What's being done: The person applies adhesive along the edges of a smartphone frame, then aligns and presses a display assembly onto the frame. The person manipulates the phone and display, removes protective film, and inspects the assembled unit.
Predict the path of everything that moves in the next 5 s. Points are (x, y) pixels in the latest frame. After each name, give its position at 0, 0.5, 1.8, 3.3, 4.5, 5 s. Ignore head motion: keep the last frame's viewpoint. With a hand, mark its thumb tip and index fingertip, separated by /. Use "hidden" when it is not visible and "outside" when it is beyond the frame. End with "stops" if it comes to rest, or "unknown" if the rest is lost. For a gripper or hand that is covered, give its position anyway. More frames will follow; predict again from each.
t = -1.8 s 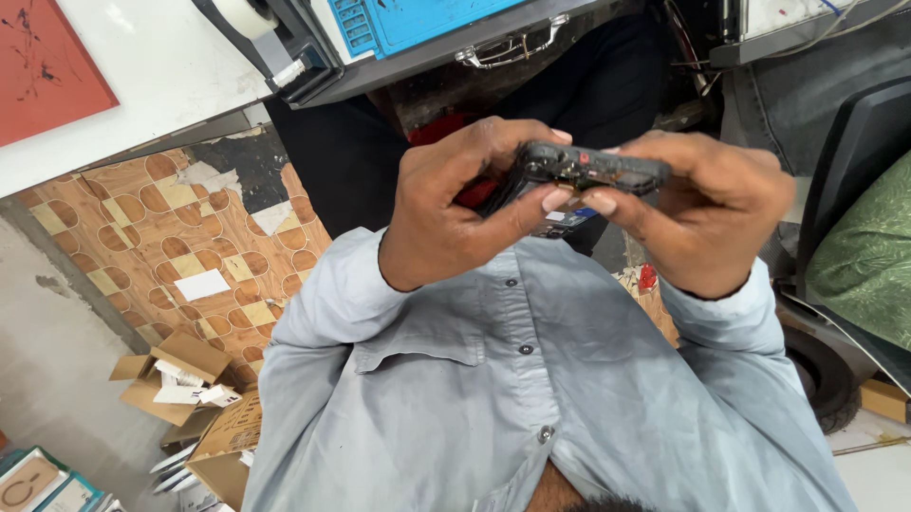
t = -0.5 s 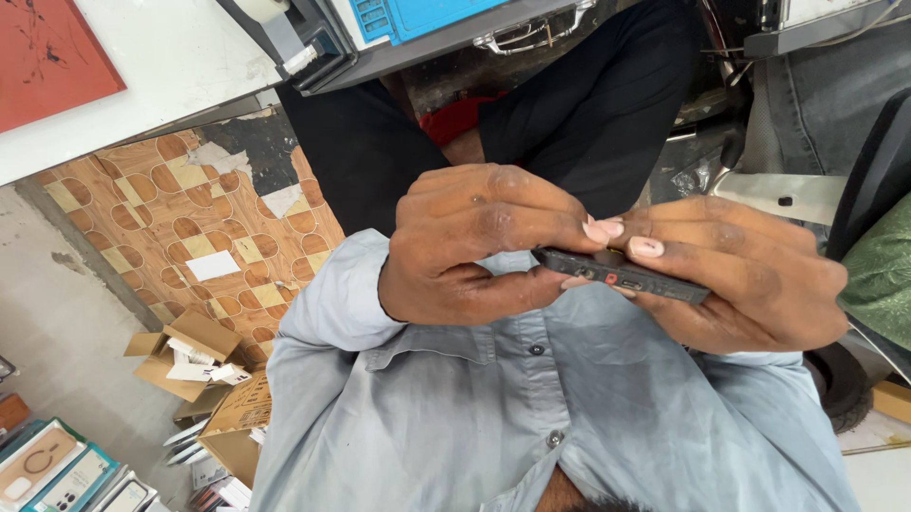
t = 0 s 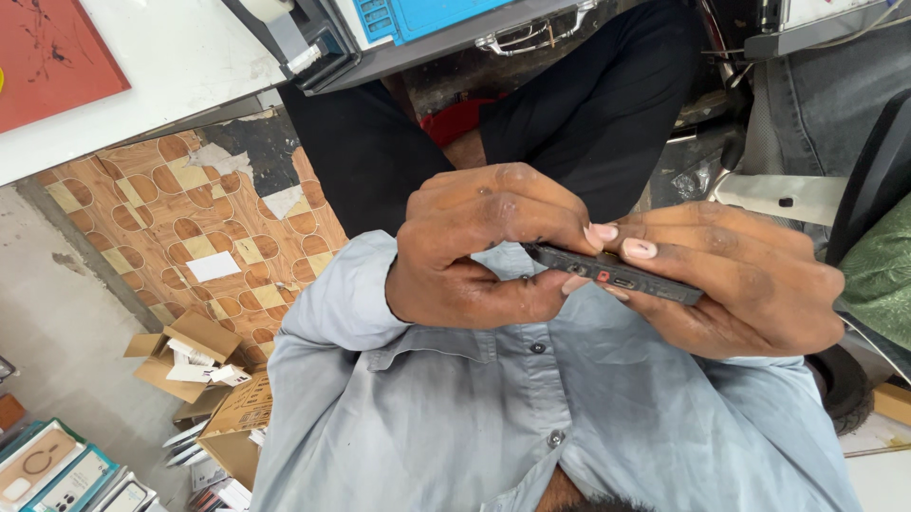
black smartphone with open back: (615, 273) (606, 208) (537, 114) (561, 138) (578, 134) (577, 131)
left hand: (584, 270)/(582, 234) (561, 251)/(566, 168) (507, 126)/(473, 43) (524, 159)/(507, 60) (532, 159)/(525, 77) (533, 154)/(522, 69)
right hand: (605, 283)/(625, 238) (623, 213)/(660, 166) (562, 192)/(568, 148) (583, 169)/(608, 165) (556, 230)/(571, 231) (565, 230)/(579, 228)

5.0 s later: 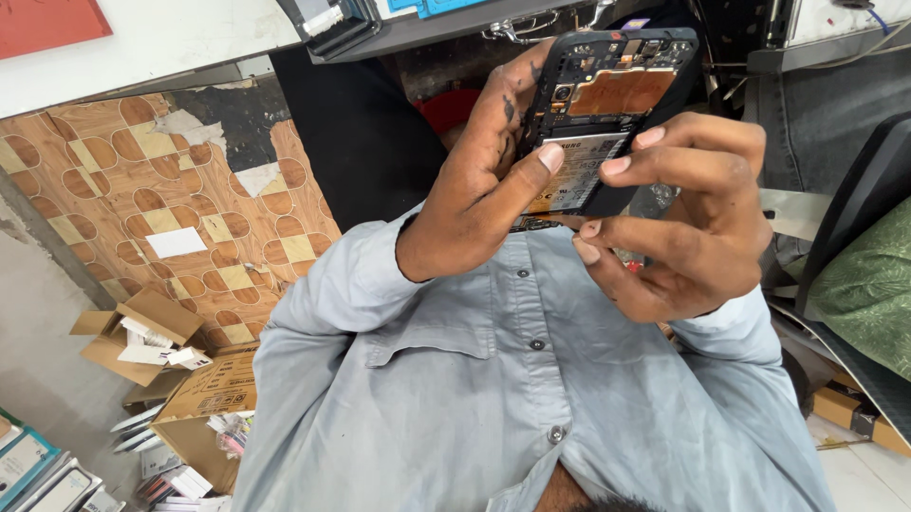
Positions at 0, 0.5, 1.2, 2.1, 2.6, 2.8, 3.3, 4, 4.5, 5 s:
black smartphone with open back: (598, 131) (596, 129) (593, 128) (625, 214) (647, 276) (643, 296) (642, 308) (649, 254) (647, 269) (651, 290)
left hand: (551, 150)/(549, 62) (548, 149)/(545, 58) (551, 142)/(544, 48) (575, 224)/(587, 167) (556, 249)/(595, 223) (557, 273)/(595, 246) (571, 267)/(599, 263) (559, 241)/(602, 216) (560, 248)/(604, 221) (570, 263)/(608, 237)
right hand: (578, 229)/(596, 228) (710, 206)/(709, 192) (615, 158)/(623, 122) (617, 231)/(646, 193) (615, 278)/(647, 227) (612, 297)/(649, 233) (620, 299)/(650, 244) (617, 257)/(711, 201) (607, 273)/(702, 228) (593, 291)/(689, 254)

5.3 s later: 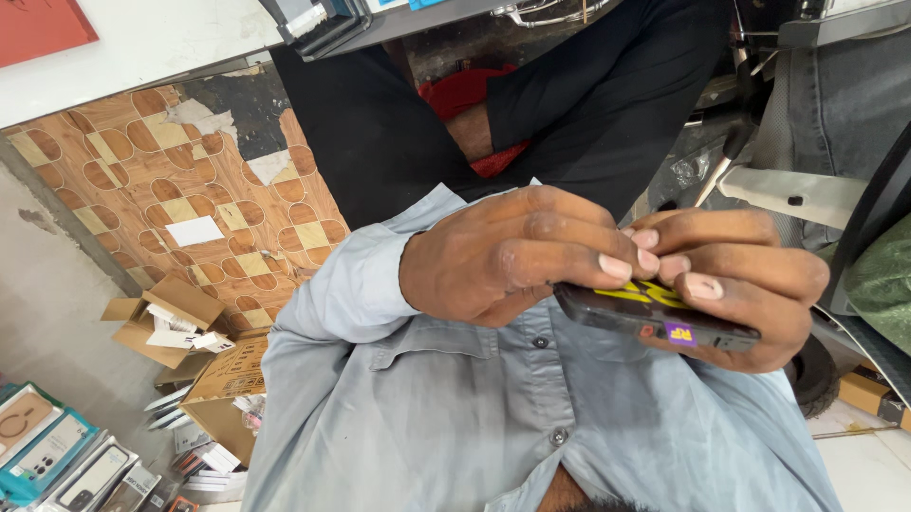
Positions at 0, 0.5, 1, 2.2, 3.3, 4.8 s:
black smartphone with open back: (655, 310) (651, 304) (654, 292) (653, 297) (605, 191) (611, 258)
left hand: (584, 266)/(612, 264) (578, 256)/(605, 253) (582, 257)/(604, 240) (561, 262)/(601, 248) (565, 231)/(554, 146) (575, 261)/(562, 208)
right hand: (614, 305)/(690, 274) (601, 296)/(691, 266) (604, 304)/(694, 259) (603, 261)/(703, 253) (614, 219)/(663, 180) (593, 252)/(645, 223)

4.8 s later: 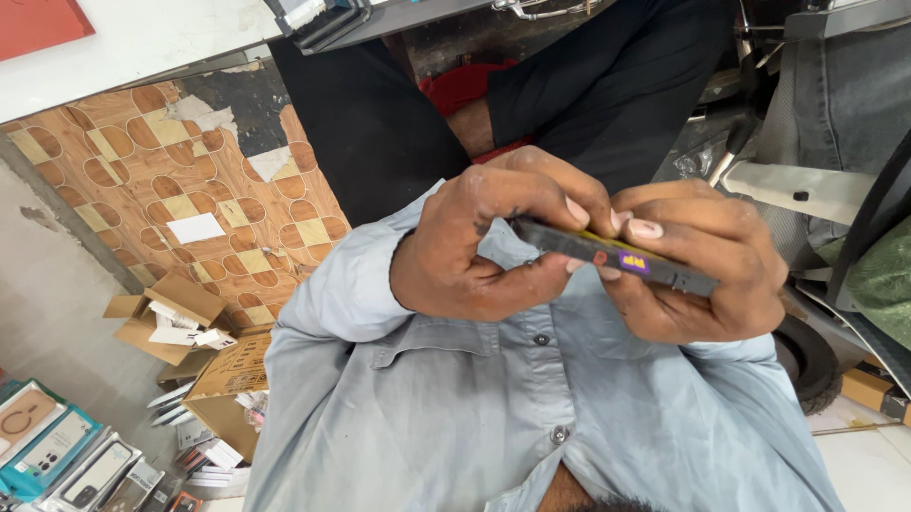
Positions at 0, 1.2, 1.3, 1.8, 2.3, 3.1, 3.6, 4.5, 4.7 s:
black smartphone with open back: (612, 256) (577, 191) (583, 185) (583, 181) (573, 223) (572, 256) (566, 191) (540, 244) (544, 266)
left hand: (575, 259)/(563, 206) (578, 220)/(532, 161) (578, 221)/(536, 151) (580, 226)/(546, 140) (582, 247)/(547, 182) (576, 269)/(550, 213) (565, 235)/(534, 147) (534, 213)/(579, 124) (524, 248)/(547, 213)
right hand: (594, 250)/(647, 221) (585, 226)/(630, 191) (591, 226)/(639, 188) (588, 230)/(641, 184) (577, 248)/(620, 214) (565, 256)/(613, 230) (579, 238)/(622, 193) (596, 233)/(566, 225) (583, 247)/(556, 227)

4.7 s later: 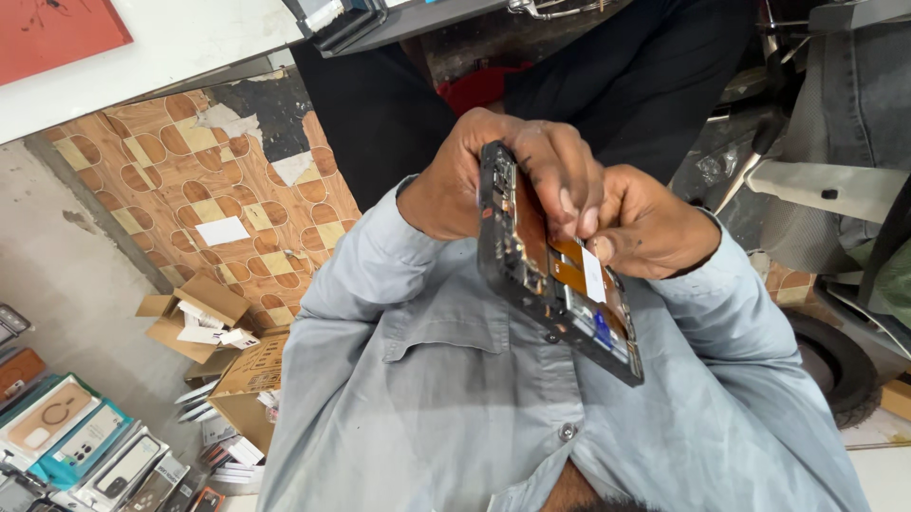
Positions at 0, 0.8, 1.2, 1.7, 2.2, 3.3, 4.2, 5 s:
black smartphone with open back: (555, 263) (540, 173) (534, 178) (522, 198) (506, 212) (526, 194) (561, 153) (556, 54)
left hand: (533, 242)/(556, 208) (511, 168)/(530, 143) (511, 181)/(526, 144) (510, 222)/(522, 175) (498, 229)/(507, 186) (511, 203)/(502, 163) (546, 139)/(546, 87) (530, 11)/outside
right hand: (596, 245)/(568, 225) (605, 219)/(609, 200) (600, 238)/(607, 213) (599, 251)/(608, 234) (594, 260)/(595, 240) (607, 249)/(594, 228) (633, 181)/(627, 170) (645, 110)/(628, 107)

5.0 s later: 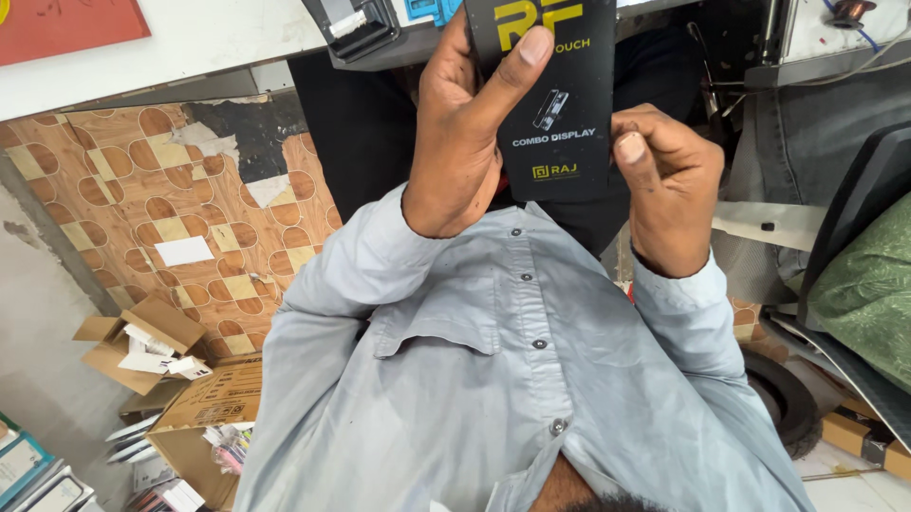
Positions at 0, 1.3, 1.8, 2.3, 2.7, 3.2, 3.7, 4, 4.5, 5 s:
black smartphone with open back: (548, 85) (605, 45) outside outside (612, 87) (624, 68) (579, 72) (528, 132) (537, 157) (538, 168)
right hand: (620, 138)/(604, 137) (643, 83)/(656, 85) outside outside (664, 20)/outside (672, 72)/(675, 29) (661, 155)/(638, 87) (572, 214)/(548, 170) (539, 248)/(522, 188) (533, 257)/(519, 200)

